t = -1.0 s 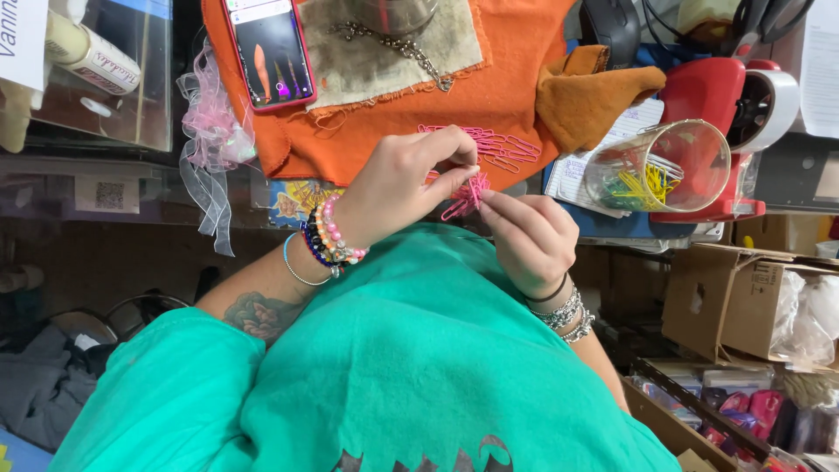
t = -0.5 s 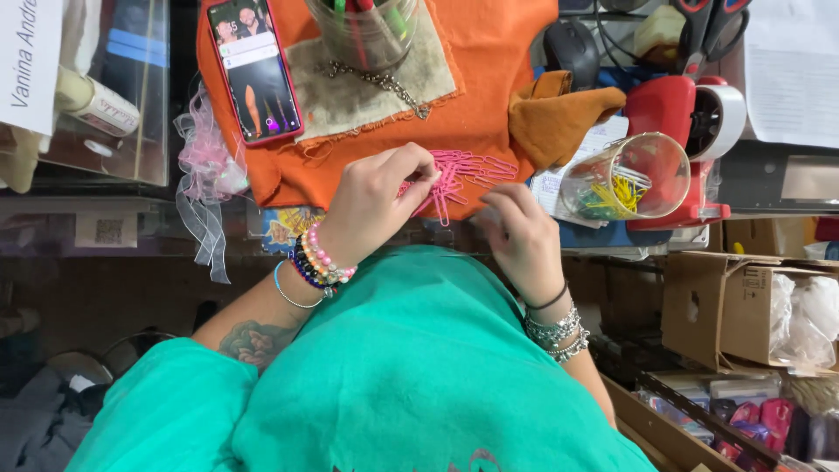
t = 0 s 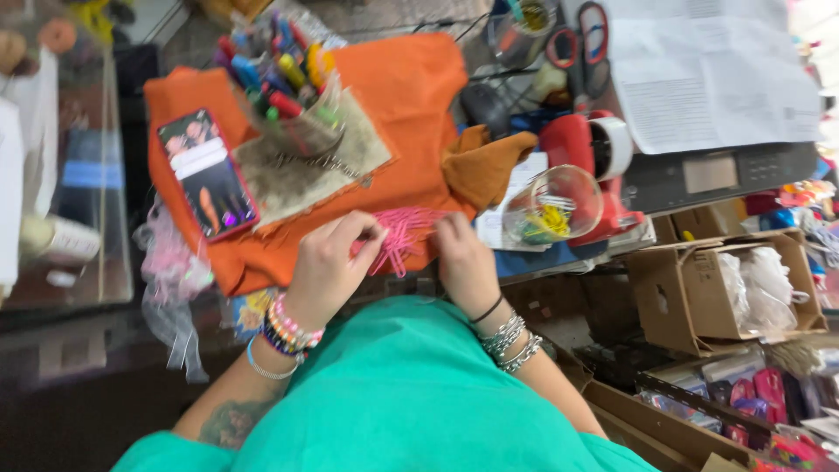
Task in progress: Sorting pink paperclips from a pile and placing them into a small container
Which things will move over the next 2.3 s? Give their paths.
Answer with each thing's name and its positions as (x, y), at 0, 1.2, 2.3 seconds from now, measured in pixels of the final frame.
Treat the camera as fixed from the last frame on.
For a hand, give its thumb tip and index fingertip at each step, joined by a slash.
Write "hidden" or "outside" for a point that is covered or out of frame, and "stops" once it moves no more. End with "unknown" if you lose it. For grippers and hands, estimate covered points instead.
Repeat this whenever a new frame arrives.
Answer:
bunch of pink paperclips: (392, 245) (416, 236) (422, 245)
left hand: (382, 234)/(377, 237) (409, 217)/(400, 218) (416, 224)/(410, 228)
right hand: (434, 239)/(435, 237) (440, 226)/(448, 216) (439, 244)/(439, 236)

